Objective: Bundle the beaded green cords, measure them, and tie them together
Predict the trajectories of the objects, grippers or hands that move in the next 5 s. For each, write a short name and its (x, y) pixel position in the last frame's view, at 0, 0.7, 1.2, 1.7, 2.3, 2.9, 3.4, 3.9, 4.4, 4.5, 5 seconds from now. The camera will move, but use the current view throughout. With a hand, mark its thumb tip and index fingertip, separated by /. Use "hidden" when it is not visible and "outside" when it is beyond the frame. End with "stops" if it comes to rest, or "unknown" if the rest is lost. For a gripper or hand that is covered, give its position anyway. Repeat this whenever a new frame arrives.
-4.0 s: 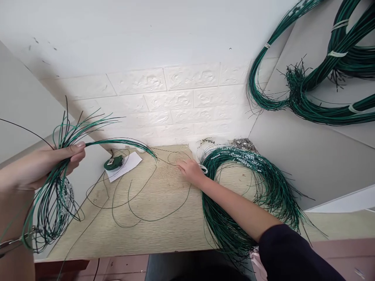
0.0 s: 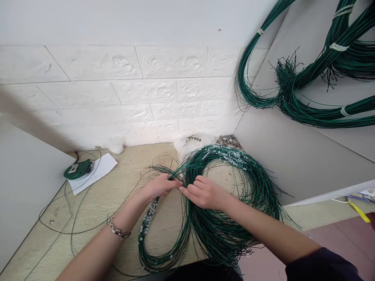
small bundle of beaded green cords: (146, 258) (145, 250) (153, 243) (151, 227) (154, 224) (156, 224) (156, 224) (160, 234) (160, 235) (159, 235) (153, 237)
left hand: (184, 183)/(175, 187) (174, 170)/(176, 178) (178, 155)/(183, 159) (189, 154)/(185, 162) (197, 153)/(193, 161) (199, 155)/(194, 162) (198, 153)/(193, 157) (206, 163)/(201, 171) (199, 163)/(193, 171) (199, 165)/(193, 172) (181, 171)/(175, 178)
right hand: (190, 192)/(185, 188) (208, 154)/(206, 154) (207, 148)/(202, 147) (209, 160)/(206, 161) (200, 163)/(198, 162) (212, 149)/(216, 161) (210, 152)/(213, 157) (203, 162)/(200, 162) (207, 160)/(201, 159) (207, 159)/(201, 157) (211, 154)/(207, 152)

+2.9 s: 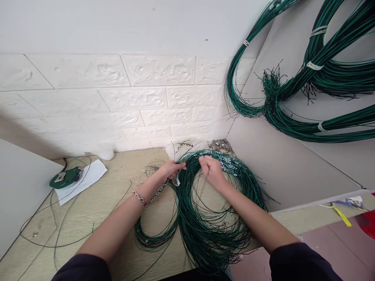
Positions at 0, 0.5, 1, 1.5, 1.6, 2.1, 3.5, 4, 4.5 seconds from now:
small bundle of beaded green cords: (142, 237) (142, 237) (145, 249) (144, 251) (143, 251) (136, 255) (132, 256) (139, 262) (140, 264)
left hand: (189, 163)/(185, 170) (187, 162)/(184, 165) (195, 172)/(191, 179) (187, 173)/(182, 180) (187, 175)/(182, 182) (168, 182)/(163, 189) (165, 175)/(167, 180) (175, 180)/(179, 187) (178, 176)/(184, 181)
right hand: (201, 158)/(205, 170) (199, 161)/(203, 165) (194, 170)/(190, 169) (197, 168)/(192, 166) (197, 167)/(192, 164) (201, 161)/(198, 159) (244, 156)/(244, 160) (217, 163)/(220, 166) (172, 210)/(161, 225)

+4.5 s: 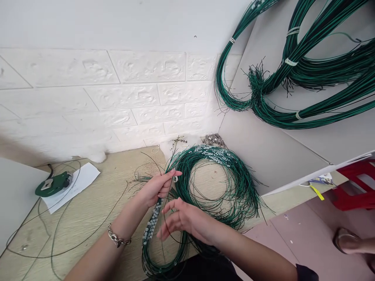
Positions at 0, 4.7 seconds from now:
small bundle of beaded green cords: (146, 256) outside

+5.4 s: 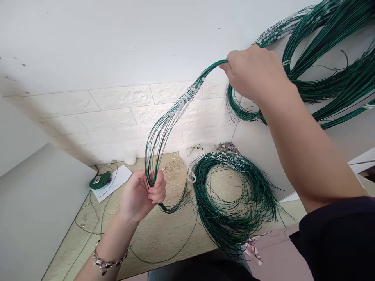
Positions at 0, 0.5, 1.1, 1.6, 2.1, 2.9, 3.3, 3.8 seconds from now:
small bundle of beaded green cords: (161, 129) (172, 129) (188, 130) (169, 106) (168, 161) (203, 161) hidden hidden
left hand: (151, 170)/(154, 188) (174, 175)/(174, 183) (165, 186)/(170, 198) (125, 194)/(129, 217) (148, 186)/(150, 187) (205, 173)/(202, 170) (230, 173)/(242, 153) (242, 170)/(249, 162)
right hand: (224, 64)/(233, 72) (233, 63)/(241, 73) (245, 63)/(251, 78) unknown

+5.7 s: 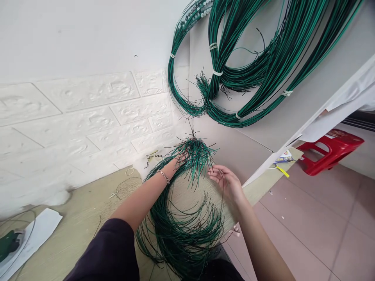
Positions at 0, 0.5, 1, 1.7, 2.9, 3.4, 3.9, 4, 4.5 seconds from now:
large bundle of beaded green cords: hidden hidden (157, 209) (130, 215) (140, 149) (90, 234) (86, 272) (83, 275) (85, 280)
right hand: (220, 172)/(213, 168) (209, 160)/(217, 142) (197, 147)/(192, 140) (176, 95)/(171, 89) unknown

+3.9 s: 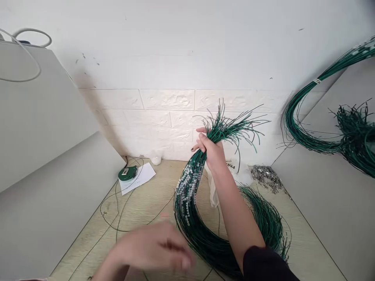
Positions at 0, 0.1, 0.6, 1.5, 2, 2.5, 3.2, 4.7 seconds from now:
large bundle of beaded green cords: (190, 219) (188, 218) (181, 219) (188, 214) (187, 215) (186, 218) (188, 212) (187, 211)
left hand: (190, 230)/(195, 236) (186, 187)/(189, 185) (196, 163)/(201, 166) (166, 140)/(180, 139) (163, 139)/(177, 144) (169, 144)/(170, 141) (160, 137)/(167, 153) (152, 137)/(158, 156)
right hand: (200, 133)/(197, 131) (195, 137)/(193, 135) (189, 147)/(184, 153) (172, 158)/(171, 150) (161, 173)/(169, 144) (175, 168)/(173, 162) (170, 153)/(171, 148) (175, 160)/(170, 159)

